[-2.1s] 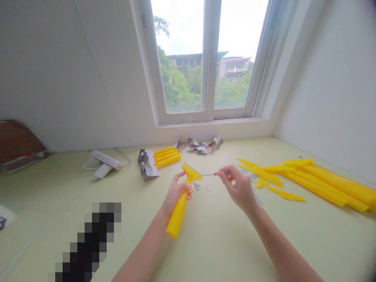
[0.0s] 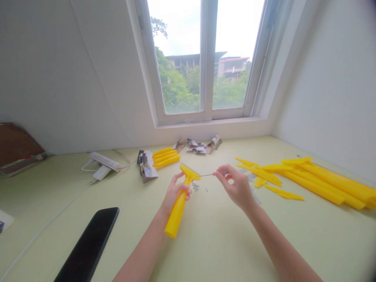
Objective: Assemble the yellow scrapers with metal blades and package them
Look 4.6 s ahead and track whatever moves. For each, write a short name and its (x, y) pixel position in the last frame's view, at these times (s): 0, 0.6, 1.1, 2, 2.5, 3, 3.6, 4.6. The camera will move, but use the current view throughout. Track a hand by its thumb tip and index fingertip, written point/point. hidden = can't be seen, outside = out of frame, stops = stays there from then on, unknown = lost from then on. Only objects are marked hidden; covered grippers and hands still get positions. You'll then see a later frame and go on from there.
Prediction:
yellow scraper with metal blade: (180, 201) (179, 202) (180, 202) (179, 200) (181, 202) (181, 201) (182, 198) (171, 179)
small red and clear screwdriver: (216, 174) (215, 174) (215, 173) (214, 183) stops
printed cardboard sleeve: (206, 147) (206, 147) (206, 147) (206, 147) (206, 147) (214, 150) (236, 132) (200, 178)
folded cardboard sleeve: hidden hidden hidden (198, 150) (198, 150) (210, 153) (221, 157) (221, 157)
left hand: (189, 186)/(185, 174) (189, 187)/(185, 173) (189, 186)/(185, 173) (186, 182)/(183, 170) (187, 184)/(189, 174) (185, 180)/(187, 175) (184, 179)/(185, 174) (159, 169)/(160, 160)
right hand: (217, 174)/(218, 174) (218, 173)/(219, 175) (218, 173)/(218, 174) (217, 183)/(217, 185) unknown

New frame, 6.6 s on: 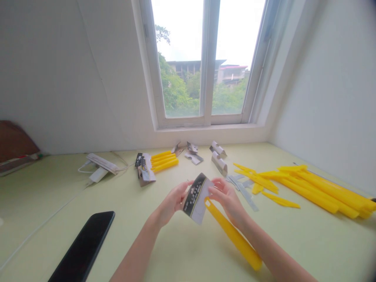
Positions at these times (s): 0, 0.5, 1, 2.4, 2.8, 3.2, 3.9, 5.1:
yellow scraper with metal blade: (223, 222) (209, 201) (165, 169) (162, 166) (160, 166) stops
printed cardboard sleeve: (197, 198) (185, 192) (150, 176) (145, 161) (143, 160) (142, 161) (142, 171) (142, 171)
yellow scraper handle: hidden hidden hidden hidden hidden (302, 190) (302, 190) (234, 179)
left hand: (187, 184)/(196, 182) (187, 189)/(189, 183) (150, 177)/(147, 174) (157, 170)/(155, 163) (154, 169)/(153, 162) (153, 170)/(151, 161) (181, 183)/(182, 174) (197, 199)/(201, 193)
right hand: (211, 186)/(211, 184) (217, 182)/(214, 180) (222, 183)/(218, 183) (219, 187)/(213, 189) (220, 187)/(215, 189) (219, 187)/(215, 190) (251, 180)/(248, 176) (241, 178)/(242, 177)

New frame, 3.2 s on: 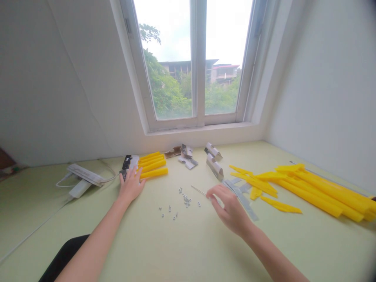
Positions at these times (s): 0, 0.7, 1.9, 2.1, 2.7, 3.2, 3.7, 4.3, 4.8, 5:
printed cardboard sleeve: (130, 170) (129, 182) stops
yellow scraper handle: (302, 196) (302, 196) (230, 186) (193, 216) (188, 233) (173, 246) (175, 247) (176, 247) (179, 249) (179, 250)
flat metal blade: hidden hidden hidden hidden (242, 192) (200, 195) (197, 200) (202, 201) (203, 195) (196, 203)
left hand: (143, 178)/(141, 168) (172, 194)/(174, 182) (189, 214)/(194, 206) (184, 206)/(191, 197) (175, 201)/(182, 198) (178, 202)/(183, 209) (183, 206)/(187, 208) (185, 209)/(188, 209) (189, 211)/(193, 211) (190, 212)/(195, 211)
right hand: (214, 197)/(210, 201) (249, 185)/(245, 180) (237, 186)/(239, 183) (200, 222)/(203, 219) (246, 199)/(249, 203) (199, 191)/(199, 197) (196, 196)/(196, 198) (198, 192)/(198, 195) (203, 191)/(196, 181) (197, 202)/(191, 193)

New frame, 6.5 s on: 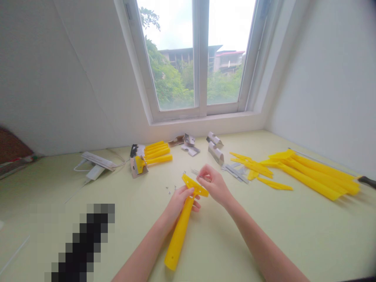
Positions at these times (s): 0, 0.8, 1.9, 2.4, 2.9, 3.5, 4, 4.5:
yellow scraper handle: (185, 215) (185, 216) (179, 226) stops
flat metal blade: (201, 175) (194, 181) (189, 186) (187, 185) (186, 184) (186, 184) (186, 184) (190, 187)
left hand: (194, 188)/(197, 189) (194, 189)/(198, 189) (184, 183)/(188, 187) (182, 180)/(185, 184) (182, 180)/(186, 185) (182, 180)/(186, 183) (185, 182)/(186, 186) (190, 186)/(190, 189)
right hand: (199, 178)/(201, 178) (196, 180)/(193, 180) (192, 185)/(194, 192) (197, 187)/(196, 191) (196, 188)/(197, 192) (195, 188)/(197, 194) (194, 190)/(198, 194) (192, 186)/(195, 193)

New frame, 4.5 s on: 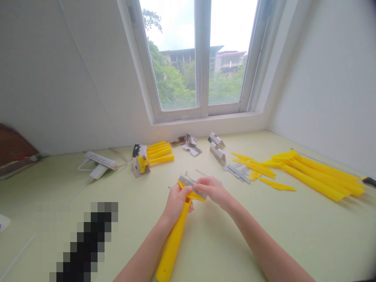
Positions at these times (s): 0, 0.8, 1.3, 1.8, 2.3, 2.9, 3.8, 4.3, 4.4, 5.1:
yellow scraper handle: (179, 225) (172, 217) (175, 218) (176, 219) (177, 218) (177, 219) (178, 221) (180, 222) stops
flat metal blade: (192, 186) (181, 180) (183, 181) (186, 183) (181, 181) (181, 181) (189, 180) (193, 182) (195, 185) (196, 185)
small yellow clamp plate: (254, 175) (253, 167) (255, 165) (210, 171) (188, 186) (191, 188) (188, 189) (191, 190) (193, 192) (195, 193)
left hand: (192, 186)/(192, 189) (181, 179)/(180, 181) (182, 180)/(181, 182) (184, 181)/(184, 183) (186, 184)/(186, 184) (186, 184)/(187, 186) (186, 184)/(189, 186) (188, 186)/(192, 186) (189, 187)/(193, 188) (191, 189)/(195, 189)
right hand: (194, 186)/(197, 193) (254, 170)/(254, 164) (255, 167)/(255, 162) (216, 163)/(215, 155) (194, 185)/(190, 185) (194, 186)/(191, 189) (191, 188)/(192, 187) (196, 180)/(193, 180) (197, 181)/(194, 184) (198, 186)/(194, 190)

